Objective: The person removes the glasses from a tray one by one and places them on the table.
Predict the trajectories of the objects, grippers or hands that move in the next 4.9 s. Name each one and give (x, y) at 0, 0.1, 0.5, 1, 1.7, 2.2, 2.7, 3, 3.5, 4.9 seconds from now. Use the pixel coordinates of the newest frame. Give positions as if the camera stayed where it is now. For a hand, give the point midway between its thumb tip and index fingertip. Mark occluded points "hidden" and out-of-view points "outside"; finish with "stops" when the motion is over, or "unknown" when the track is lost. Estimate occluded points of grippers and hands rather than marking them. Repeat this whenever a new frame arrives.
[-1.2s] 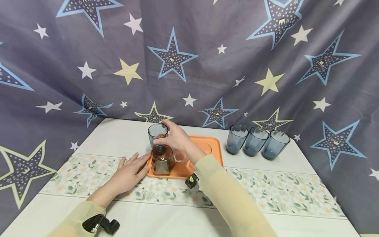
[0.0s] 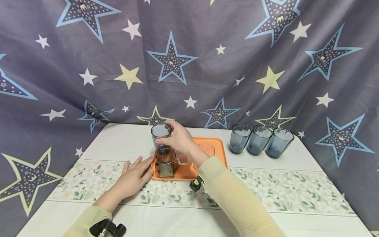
tall blue-gray glass: (162, 138) (162, 136) (167, 129) (175, 123) (196, 121) (219, 122) (245, 128) (257, 133) (273, 140) (302, 149)
right hand: (157, 130) (158, 128) (163, 120) (171, 114) (194, 111) (216, 112) (243, 116) (255, 120) (271, 127) (303, 137)

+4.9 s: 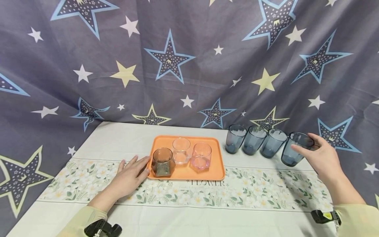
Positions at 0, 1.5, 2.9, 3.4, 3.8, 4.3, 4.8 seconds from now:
right hand: (297, 137) (296, 136) (295, 137) (296, 135) (297, 127) (271, 115) (232, 119)

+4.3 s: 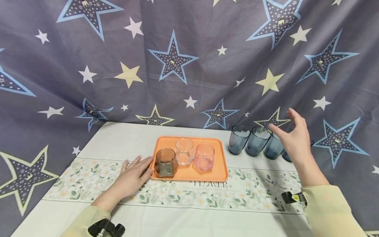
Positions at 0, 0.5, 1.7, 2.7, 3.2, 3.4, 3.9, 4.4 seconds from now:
right hand: (276, 116) (235, 119) (200, 145) (198, 151) (198, 152) (198, 152) (198, 151) (202, 148)

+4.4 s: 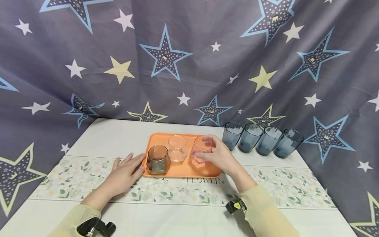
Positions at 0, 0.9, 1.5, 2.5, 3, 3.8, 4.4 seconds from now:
short pink glass: (201, 150) (220, 144) (228, 144) (235, 149) (235, 152) (235, 156) (236, 155)
right hand: (196, 145) (213, 139) (220, 138) (228, 144) (228, 147) (228, 149) (229, 150)

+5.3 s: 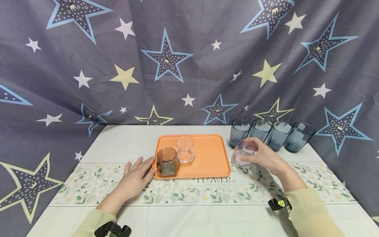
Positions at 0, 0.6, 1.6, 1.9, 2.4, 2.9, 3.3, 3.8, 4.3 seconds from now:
right hand: (238, 148) (238, 148) (239, 130) (228, 127) (206, 128) (193, 130) (187, 134) (184, 139) (182, 142)

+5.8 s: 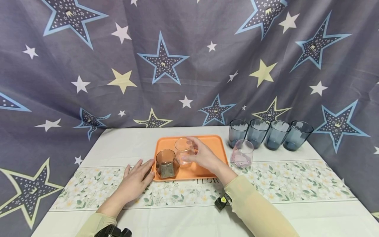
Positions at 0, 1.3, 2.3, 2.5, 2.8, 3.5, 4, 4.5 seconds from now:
short clear glass: (185, 151) (186, 151) (208, 136) (216, 134) (230, 130) (252, 128) (265, 131) (272, 137)
right hand: (180, 146) (181, 146) (205, 133) (212, 130) (227, 125) (249, 123) (263, 125) (268, 130)

